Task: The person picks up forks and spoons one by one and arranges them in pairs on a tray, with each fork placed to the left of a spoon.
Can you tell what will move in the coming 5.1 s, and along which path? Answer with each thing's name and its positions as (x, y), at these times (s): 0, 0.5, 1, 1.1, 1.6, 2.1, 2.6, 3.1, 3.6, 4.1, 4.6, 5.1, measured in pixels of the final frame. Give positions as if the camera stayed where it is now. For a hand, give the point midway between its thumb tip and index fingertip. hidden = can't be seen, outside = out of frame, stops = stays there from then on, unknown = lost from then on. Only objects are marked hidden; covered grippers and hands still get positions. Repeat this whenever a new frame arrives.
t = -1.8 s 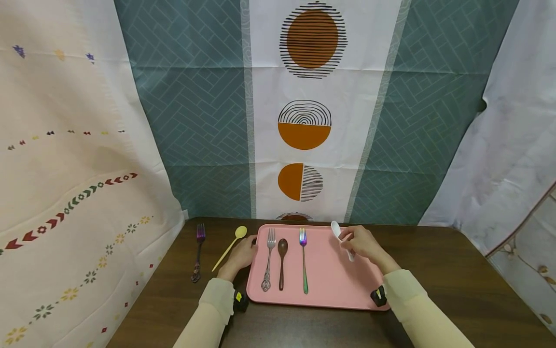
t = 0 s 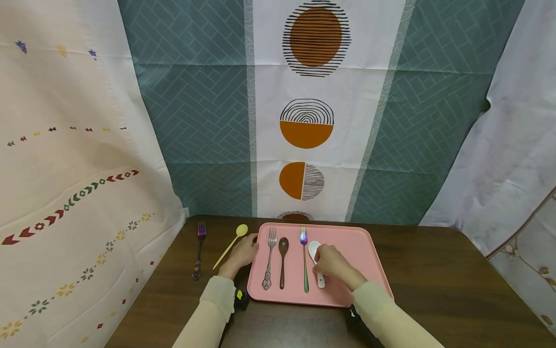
right hand: (313, 268) (312, 269) (313, 269) (313, 270) (312, 270) (313, 262) (315, 257) (325, 249) (341, 243) (355, 239) (367, 242) (375, 243)

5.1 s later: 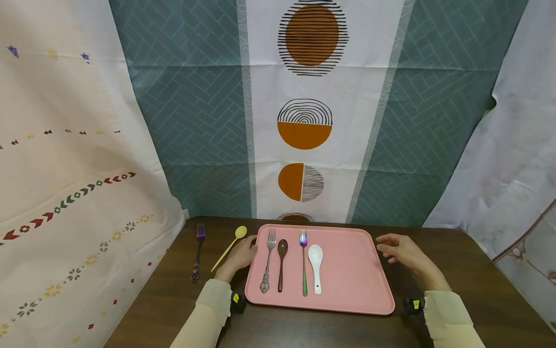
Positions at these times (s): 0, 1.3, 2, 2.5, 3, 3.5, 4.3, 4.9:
left hand: (255, 240) (255, 240) (252, 241) (238, 238) (228, 238) (227, 241) (221, 237) (208, 237)
right hand: (376, 245) (376, 256) stops

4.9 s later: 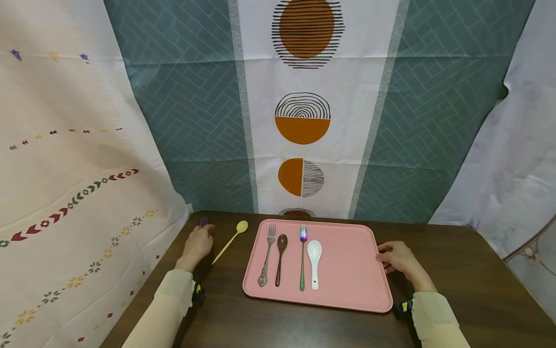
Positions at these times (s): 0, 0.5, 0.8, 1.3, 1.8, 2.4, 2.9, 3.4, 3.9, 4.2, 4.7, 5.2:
ornate purple fork: (203, 223) (199, 229) (200, 230) (202, 232) (204, 233) (208, 235) (220, 241) (235, 236) (253, 237) (270, 238) (283, 242) (299, 245)
left hand: (208, 232) (202, 235) (200, 237) (199, 240) (199, 243) (205, 236) (222, 228) (240, 223) (261, 225) (278, 228) (292, 231) (308, 235)

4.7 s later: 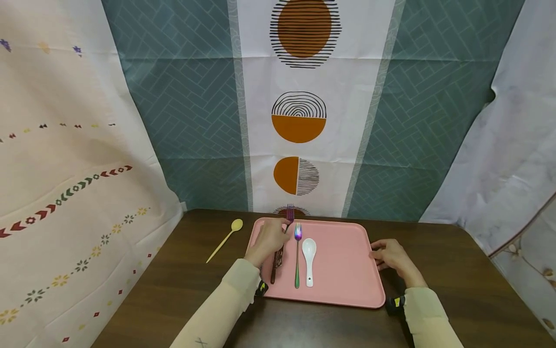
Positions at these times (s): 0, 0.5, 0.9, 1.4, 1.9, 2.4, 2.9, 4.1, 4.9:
ornate purple fork: (284, 236) (300, 239) (310, 242) (323, 247) (329, 250) (331, 255) stops
left hand: (287, 229) (303, 233) (313, 236) (324, 241) (327, 252) (329, 255) (328, 256) (330, 256) (319, 236)

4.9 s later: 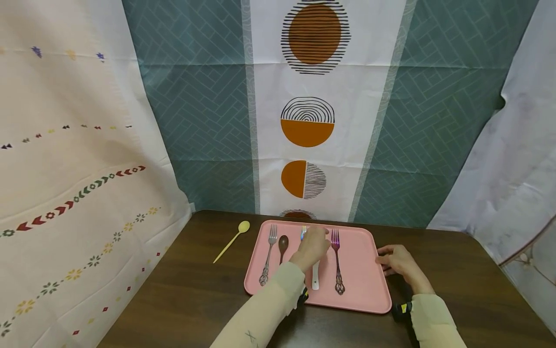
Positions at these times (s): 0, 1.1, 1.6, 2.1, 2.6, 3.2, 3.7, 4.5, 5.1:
long yellow spoon: (231, 242) (231, 242) (231, 242) (231, 242) (231, 242) (245, 231) (243, 230) (245, 228) (257, 231)
left hand: (325, 239) (279, 228) (259, 229) (242, 231) (235, 233) (237, 236) (236, 237) (236, 232) (249, 226)

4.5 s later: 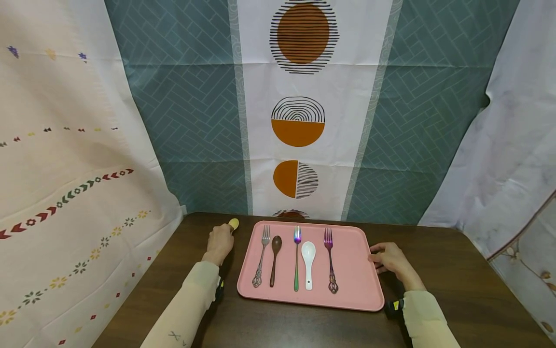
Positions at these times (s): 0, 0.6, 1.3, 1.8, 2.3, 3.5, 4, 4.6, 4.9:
long yellow spoon: (230, 231) (241, 234) (258, 235) (269, 236) (287, 236) (316, 246) (327, 252) (335, 257) (341, 262)
left hand: (228, 233) (241, 227) (258, 226) (272, 227) (291, 227) (324, 237) (332, 246) (338, 253) (342, 256)

